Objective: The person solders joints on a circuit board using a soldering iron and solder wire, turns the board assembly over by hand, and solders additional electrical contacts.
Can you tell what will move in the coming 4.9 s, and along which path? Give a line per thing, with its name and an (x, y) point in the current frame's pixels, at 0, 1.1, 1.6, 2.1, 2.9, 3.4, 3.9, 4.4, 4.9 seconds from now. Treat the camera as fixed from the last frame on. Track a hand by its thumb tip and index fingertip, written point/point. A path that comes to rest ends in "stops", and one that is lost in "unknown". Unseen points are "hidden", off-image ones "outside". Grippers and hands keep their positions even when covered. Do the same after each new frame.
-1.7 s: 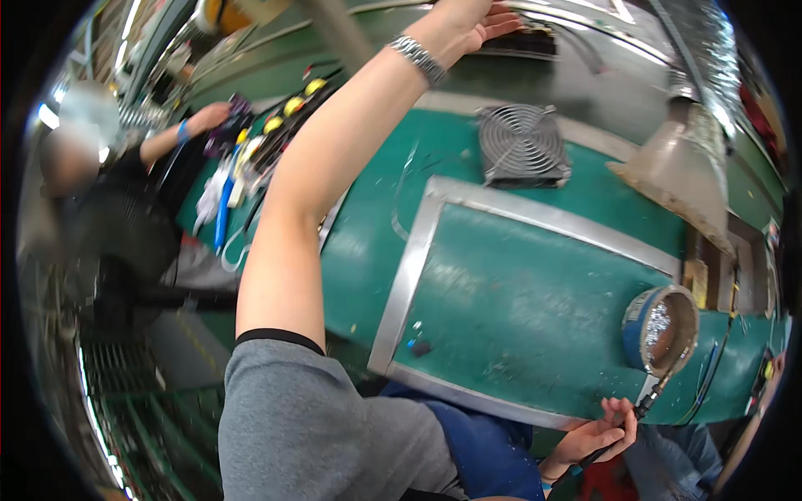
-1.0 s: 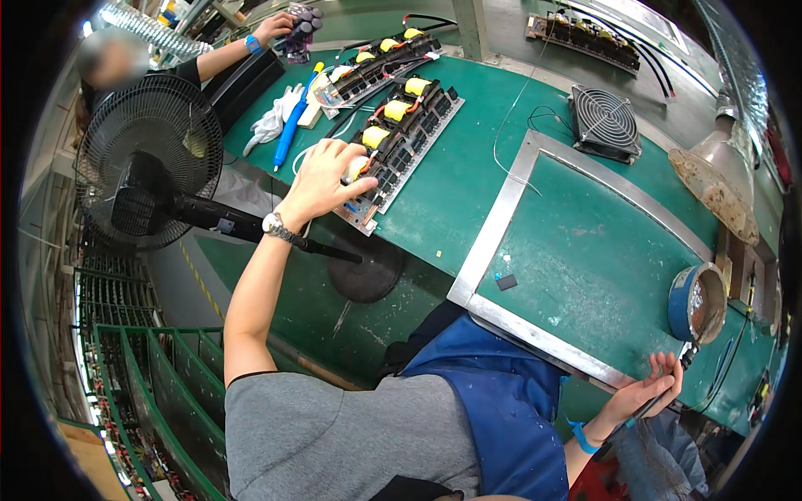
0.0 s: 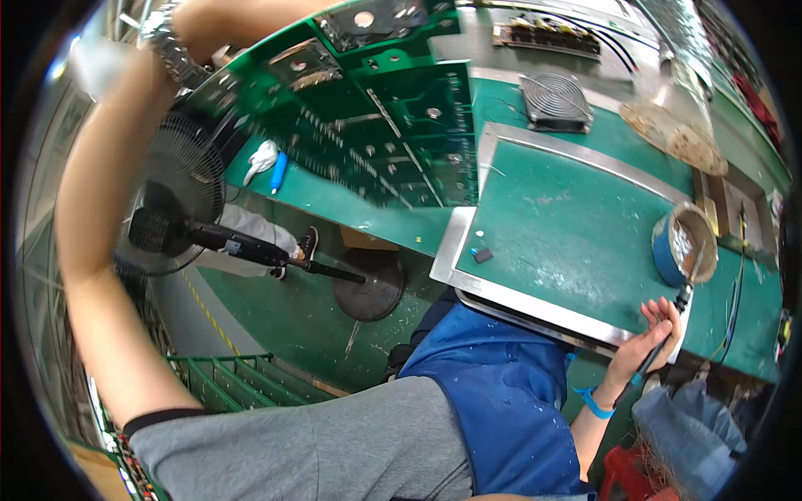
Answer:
green circuit board with yellow transformers: (363, 106) (587, 267) (595, 261) stops
soldering iron: (672, 316) (646, 336) (698, 329) (690, 268) (630, 232) (627, 241) (631, 254) (623, 252) (619, 269)
solder wire: (482, 153) (460, 142) (488, 157) (480, 151) (476, 159) (480, 170) (481, 175) (486, 184) (488, 194)
left hand: (384, 46)/(333, 65) (500, 117)/(496, 134) (489, 167)/(497, 161) (533, 195)/(541, 182) (534, 204)/(539, 193) (533, 212)/(541, 200) (532, 217)/(542, 206) (535, 227)/(543, 217) (532, 240)/(544, 230)
right hand: (670, 325)/(670, 303) (611, 341)/(636, 326) (702, 333)/(711, 315) (703, 270)/(708, 261) (634, 236)/(633, 217) (639, 240)/(639, 234) (648, 248)/(642, 249) (638, 244)/(634, 247) (633, 264)/(632, 269)

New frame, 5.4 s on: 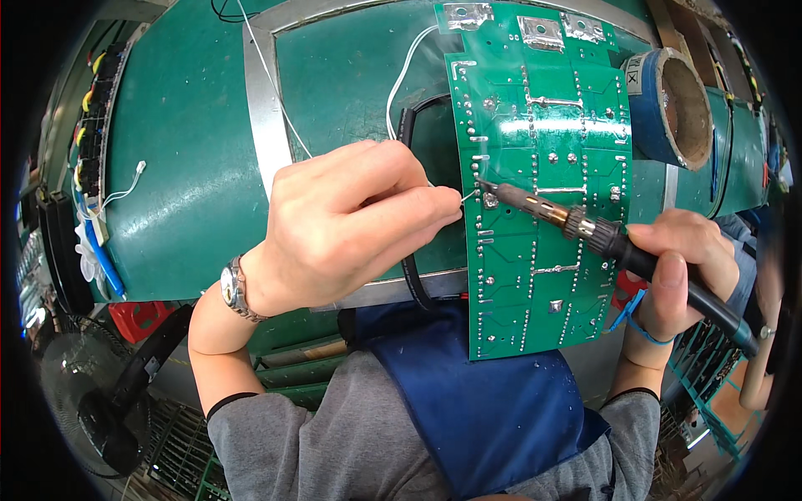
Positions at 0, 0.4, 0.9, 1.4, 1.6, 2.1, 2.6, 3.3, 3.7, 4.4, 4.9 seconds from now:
soldering iron: (619, 248) (639, 247) (616, 274) (614, 298) (607, 293) (608, 310) (614, 332) (605, 349) (584, 359) (577, 368) (573, 383)
solder wire: (306, 150) (253, 96) (305, 183) (309, 202) (319, 207) (277, 250) (300, 268) (307, 293) (323, 285) (332, 308) (333, 322)
left hand: (428, 213)/(441, 198) (424, 212)/(438, 192) (422, 241)/(452, 223) (421, 267)/(454, 244) (424, 263)/(462, 239) (431, 297)/(437, 284) (427, 296)/(442, 287) (423, 316)/(456, 311) (422, 332)/(452, 309) (434, 329)/(455, 325) (421, 363)/(452, 347)
right hand: (656, 255)/(640, 228) (679, 260)/(660, 234) (647, 282)/(633, 257) (643, 299)/(628, 277) (631, 295)/(621, 274) (635, 317)/(625, 292) (638, 349)/(631, 310) (627, 369)/(622, 334) (607, 377)/(605, 348) (596, 385)/(594, 356) (593, 405)/(593, 374)

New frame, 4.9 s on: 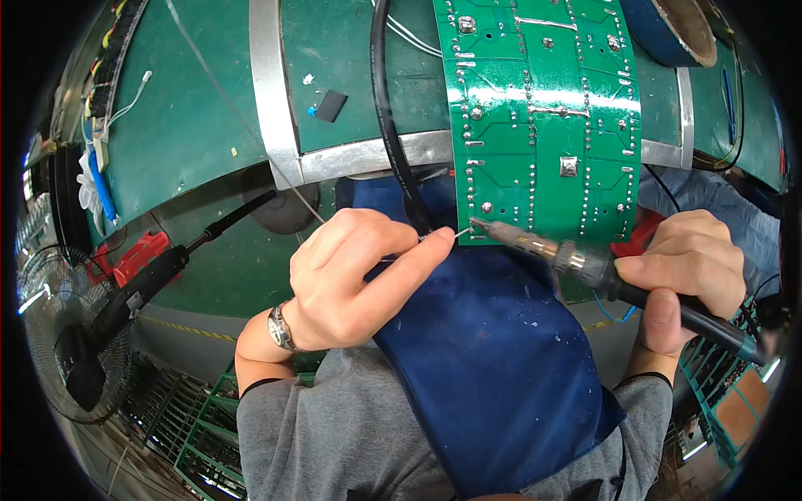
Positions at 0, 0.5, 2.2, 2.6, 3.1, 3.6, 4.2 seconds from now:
soldering iron: (608, 278) (670, 220) (580, 38) (557, 57) (570, 97) (583, 59) (580, 133)
solder wire: (293, 188) (235, 65) outside outside (295, 13) outside (273, 20)
left hand: (400, 266)/(438, 232) (355, 128)/(377, 83) outside (406, 10)/outside (408, 40)/(420, 14) (390, 12)/outside (392, 47)/(418, 23)
right hand: (643, 308)/(634, 272) (731, 293)/(697, 203) (600, 77)/(605, 29) (577, 108)/(587, 55) (582, 156)/(597, 90) (611, 105)/(617, 60) (598, 191)/(613, 129)

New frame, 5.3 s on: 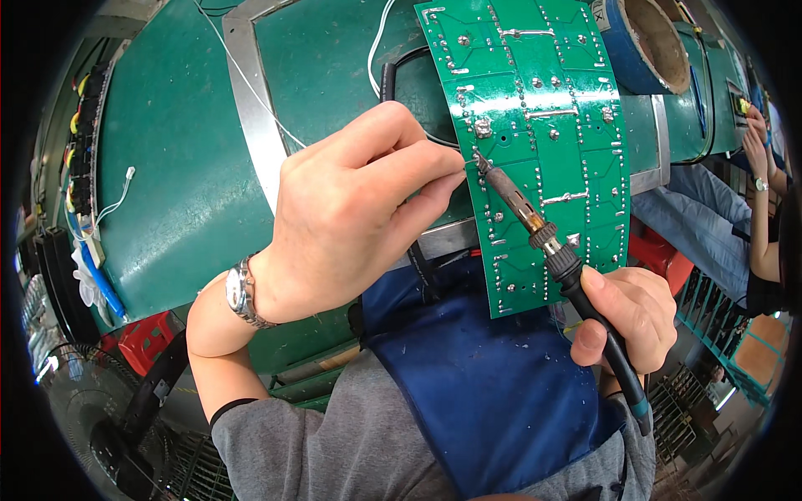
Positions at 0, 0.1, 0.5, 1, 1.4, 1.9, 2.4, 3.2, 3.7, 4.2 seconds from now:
soldering iron: (566, 273) (566, 273) (582, 295) (585, 311) (562, 319) (567, 334) (586, 340) (574, 347) (559, 356) (566, 371)
solder wire: (298, 143) (302, 142) (295, 168) (309, 178) (328, 187) (328, 200) (297, 238) (329, 249) (340, 254) (346, 270)
left hand: (435, 175)/(453, 161) (439, 177)/(454, 162) (430, 208)/(443, 189) (428, 230)/(450, 210) (434, 240)/(464, 219) (427, 272)/(466, 253) (430, 309)/(453, 299) (442, 272)/(460, 259) (444, 284)/(473, 276) (431, 316)/(470, 299)
right hand: (567, 315)/(588, 271) (566, 314)/(586, 270) (586, 329)/(602, 290) (586, 347)/(607, 305) (559, 362)/(578, 324) (571, 378)/(585, 341) (594, 384)/(603, 339) (584, 389)/(591, 348) (561, 394)/(572, 360) (567, 406)/(574, 371)

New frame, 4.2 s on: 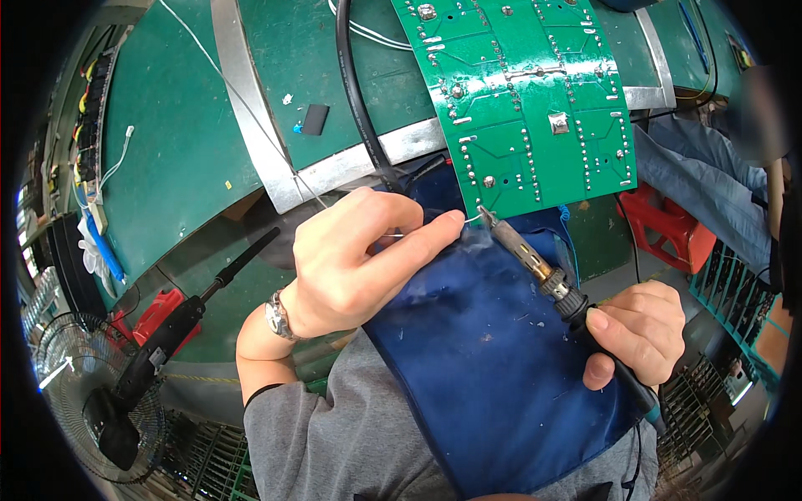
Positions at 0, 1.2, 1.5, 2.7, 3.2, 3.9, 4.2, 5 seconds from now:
green circuit board with yellow transformers: (501, 15) (491, 40) (477, 35) (463, 28) stops
soldering iron: (579, 317) (685, 95) (662, 76) outside outside outside outside outside
solder wire: (306, 185) outside outside outside outside outside outside outside
left hand: (409, 249)/(448, 217) outside outside outside outside outside outside outside
right hand: (582, 368)/(590, 318) (709, 150)/(704, 102) (678, 129)/(673, 77) unknown

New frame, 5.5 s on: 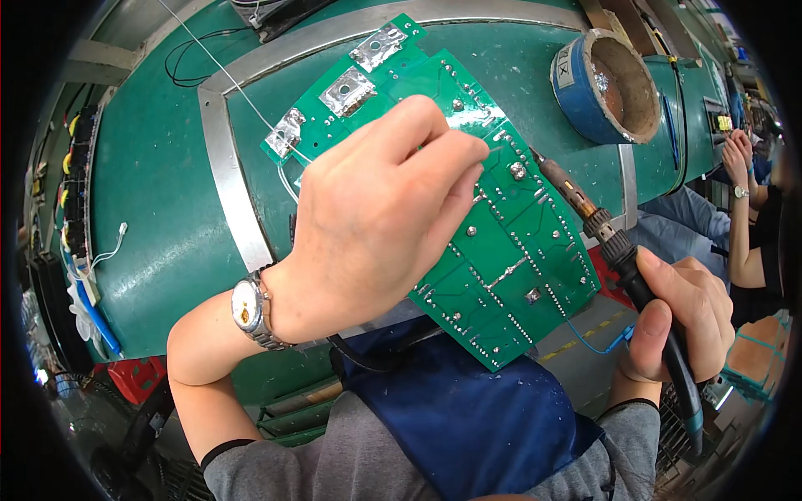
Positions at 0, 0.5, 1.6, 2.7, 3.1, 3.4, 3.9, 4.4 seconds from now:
soldering iron: (622, 258) (600, 259) (633, 276) (618, 299) (630, 306) (627, 317) (625, 323) (623, 332)
solder wire: (293, 149) (316, 143) (315, 153) (337, 165) (345, 167) (358, 172) (365, 180) (386, 182)
left hand: (458, 170)/(484, 151) (473, 179)/(498, 161) (474, 198)/(503, 178) (497, 222)/(528, 208) (496, 230)/(528, 211) (506, 249)/(536, 232) (505, 257)/(539, 240) (511, 258)/(552, 246)
right hand: (637, 296)/(648, 249) (617, 310)/(625, 258) (644, 315)/(654, 269) (621, 341)/(635, 301) (634, 347)/(647, 308) (629, 352)/(642, 317) (629, 365)/(641, 329) (625, 369)/(639, 335)

